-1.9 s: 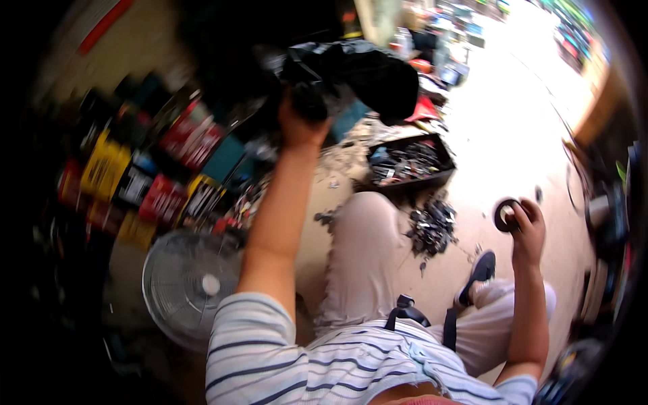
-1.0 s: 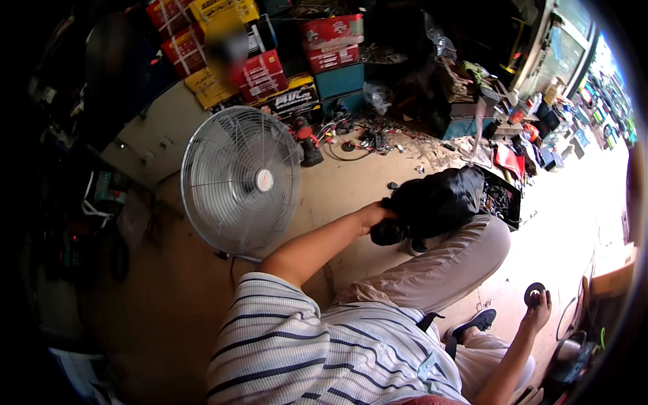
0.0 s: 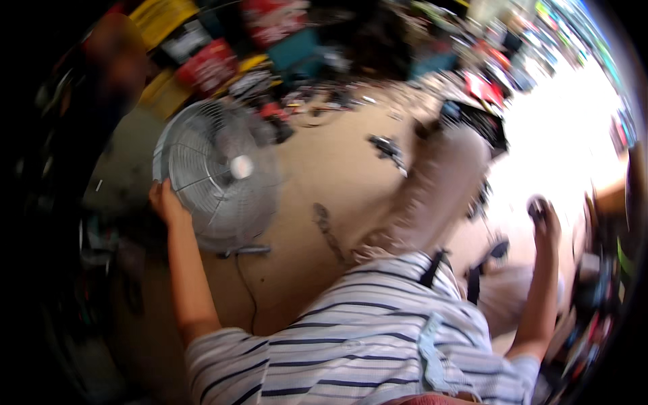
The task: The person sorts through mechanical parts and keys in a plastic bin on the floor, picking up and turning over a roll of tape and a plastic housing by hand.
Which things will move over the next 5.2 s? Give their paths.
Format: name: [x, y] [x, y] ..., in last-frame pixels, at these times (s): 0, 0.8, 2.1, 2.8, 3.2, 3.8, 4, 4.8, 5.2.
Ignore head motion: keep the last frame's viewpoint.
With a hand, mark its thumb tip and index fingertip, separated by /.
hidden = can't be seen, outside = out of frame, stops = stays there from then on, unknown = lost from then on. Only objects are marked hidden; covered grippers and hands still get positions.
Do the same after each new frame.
dark gray tape-like ring: [537, 209] [554, 201] [556, 225] [554, 230] [544, 229] [535, 221] [531, 219] [533, 211] [527, 213]
left hand: [161, 180]/[159, 179] [565, 173]/[575, 182] [454, 200]/[461, 194] [423, 150]/[422, 145] [410, 139]/[408, 139] [393, 107]/[387, 102] [402, 105]/[399, 93] [411, 96]/[410, 94] [433, 87]/[428, 85]
right hand: [538, 209]/[540, 200] [564, 193]/[562, 191] [566, 219]/[566, 220] [564, 224]/[565, 222] [554, 223]/[554, 222] [543, 214]/[542, 216] [539, 213]/[538, 215] [540, 206]/[541, 208] [535, 207]/[529, 210]

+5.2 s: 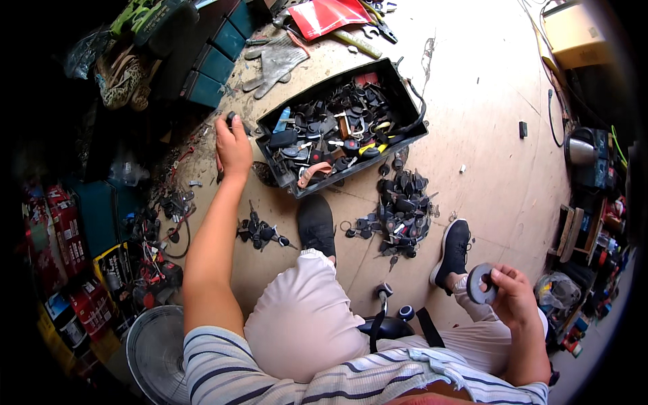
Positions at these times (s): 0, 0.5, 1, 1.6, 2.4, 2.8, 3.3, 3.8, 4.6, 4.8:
dark gray tape-like ring: [483, 283] [463, 328] [459, 325] [460, 322] [464, 303] [465, 293] [454, 296] [452, 296] [452, 294] [471, 289]
oblong black key fob: [231, 119] [363, 205] stops
key bunch with black and blue heads: hidden hidden hidden [311, 134] [394, 229] [415, 297] [415, 258] [414, 265] [414, 305] [409, 299]
left hand: [238, 118]/[232, 117] [356, 175]/[353, 167] [324, 144]/[318, 143] [307, 130]/[306, 129] [398, 219]/[410, 218] [425, 301]/[429, 302] [422, 278]/[430, 250] [417, 289]/[430, 264] [420, 311]/[418, 314] [414, 306]/[410, 307]
right hand: [496, 269]/[488, 269] [478, 316]/[471, 312] [477, 318]/[470, 304] [478, 316]/[473, 304] [481, 301]/[479, 285] [481, 292]/[481, 276] [469, 296]/[468, 280] [466, 295]/[466, 280] [466, 296]/[467, 278] [483, 290]/[484, 274]

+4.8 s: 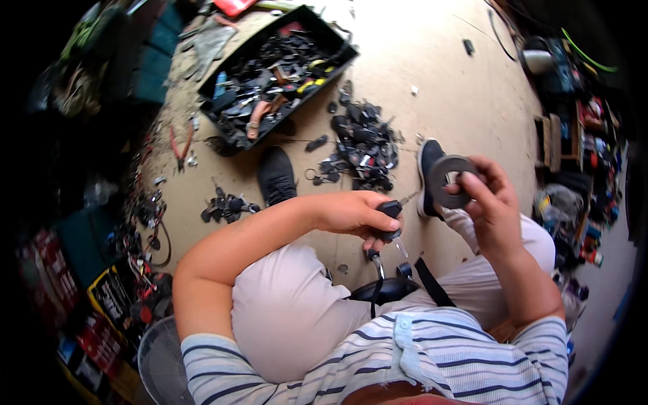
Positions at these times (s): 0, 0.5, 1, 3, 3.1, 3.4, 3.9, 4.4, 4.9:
dark gray tape-like ring: [453, 181] [458, 191] [457, 198] [443, 187] [444, 185] [443, 184] [433, 195] [437, 195] [447, 206]
key bunch with black and blue heads: [390, 218] [359, 136] hidden hidden hidden hidden hidden hidden hidden
small bunch of black-headed keys: hidden hidden hidden [396, 206] [396, 205] [392, 200] [382, 169] [357, 160] hidden
left hand: [396, 222]/[395, 228] [352, 149]/[346, 142] [285, 90]/[284, 85] [398, 207]/[385, 221] [398, 206]/[385, 220] [395, 198]/[383, 213] [384, 168]/[388, 166] [358, 157]/[355, 158] [306, 102]/[302, 103]
right hand: [467, 176]/[462, 162] [474, 185]/[470, 169] [474, 191]/[469, 175] [455, 179]/[451, 169] [456, 178]/[452, 168] [458, 178]/[455, 164] [446, 187]/[441, 177] [451, 187]/[445, 176] [462, 201]/[458, 184]

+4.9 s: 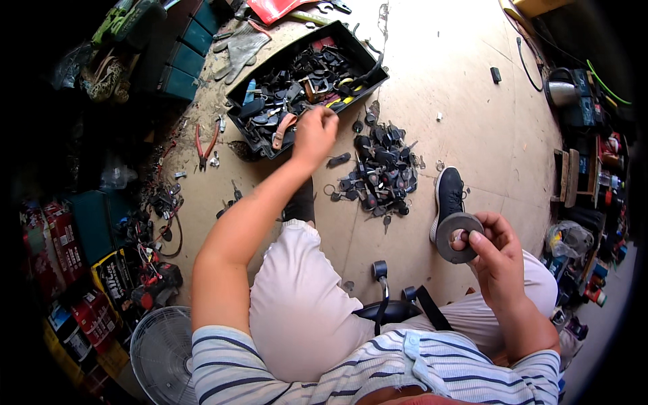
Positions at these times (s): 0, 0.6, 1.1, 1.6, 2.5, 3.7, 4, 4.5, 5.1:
dark gray tape-like ring: [460, 238] [463, 241] [454, 235] [449, 221] [464, 211] [443, 241] [452, 245] [454, 245] [452, 222]
black key bunch with red mark: hidden hidden [347, 145] [383, 207] [411, 218] [374, 176] hidden hidden hidden
gold housing with loop handle: [313, 90] [313, 90] [313, 90] [313, 90] [313, 90] [313, 90] [313, 90] [320, 81] [428, 188]
left hand: [336, 119]/[332, 119] [303, 72]/[300, 73] [330, 107]/[341, 110] [396, 206]/[383, 167] [419, 234]/[427, 213] [379, 171]/[368, 160] [335, 108]/[335, 103] [302, 94]/[306, 92] [397, 191]/[403, 192]
right hand: [474, 235]/[473, 218] [479, 238]/[475, 223] [468, 234]/[466, 219] [464, 216]/[461, 206] [477, 205]/[475, 195] [458, 234]/[454, 223] [467, 240]/[465, 227] [470, 242]/[466, 229] [469, 218]/[465, 205]

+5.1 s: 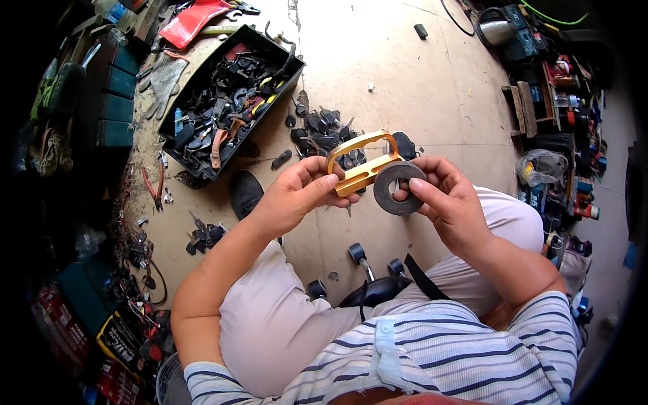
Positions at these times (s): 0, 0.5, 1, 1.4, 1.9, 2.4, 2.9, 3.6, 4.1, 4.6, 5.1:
dark gray tape-like ring: [400, 188] [402, 186] [407, 185] [412, 238] [413, 229] [411, 227] [411, 229] [408, 227] [409, 226] [407, 215] [402, 205]
gold housing with loop handle: [364, 162] [366, 172] [361, 170] [371, 199] [380, 198] [368, 196] [343, 176] [370, 200] [372, 195] [358, 181] [367, 203]
left hand: [333, 175]/[342, 174] [336, 196]/[344, 187] [326, 191]/[337, 185] [335, 202]/[340, 194] [350, 188]/[358, 171] [349, 190]/[360, 189] [324, 176]/[344, 178] [361, 217]/[363, 200] [346, 201]/[360, 190] [354, 186]/[361, 179] [357, 210]/[367, 205]
right hand: [417, 180]/[411, 167] [416, 180]/[412, 165] [423, 173]/[416, 165] [391, 212]/[384, 214] [403, 206]/[390, 202] [401, 198]/[392, 193] [401, 202]/[392, 200] [399, 198]/[388, 204] [395, 207]/[389, 206] [386, 225]/[383, 205] [399, 203]/[393, 187]

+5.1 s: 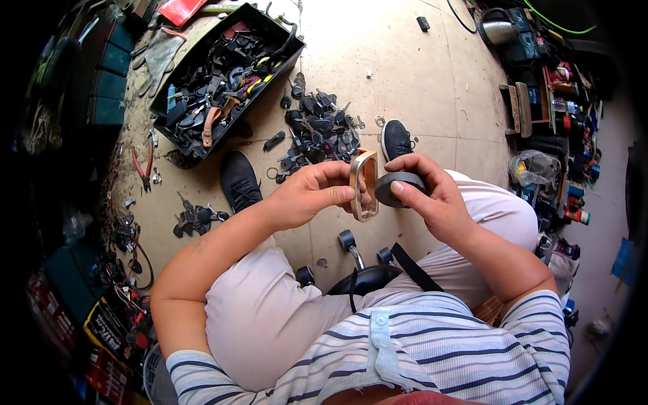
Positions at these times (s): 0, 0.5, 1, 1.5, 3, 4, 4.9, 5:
dark gray tape-like ring: [400, 188] [407, 175] [403, 190] [412, 198] [402, 195] [395, 189] stops
gold housing with loop handle: [363, 185] [363, 182] [357, 176] [190, 202] hidden hidden hidden hidden
gold housing with loop handle: [229, 106] [229, 106] [229, 106] [229, 106] hidden [215, 99] [198, 113] [202, 113]
left hand: [354, 192]/[363, 188] [354, 210]/[365, 198] [352, 202]/[358, 188] [204, 209]/[199, 203] [232, 99]/[226, 93] [209, 98]/[208, 95] [173, 106]/[199, 94] [176, 105]/[202, 94]
right hand: [398, 186]/[391, 170] [410, 170]/[404, 154] [405, 187]/[402, 168] [411, 192]/[408, 178] [404, 195]/[397, 182] [395, 189]/[391, 179] stops

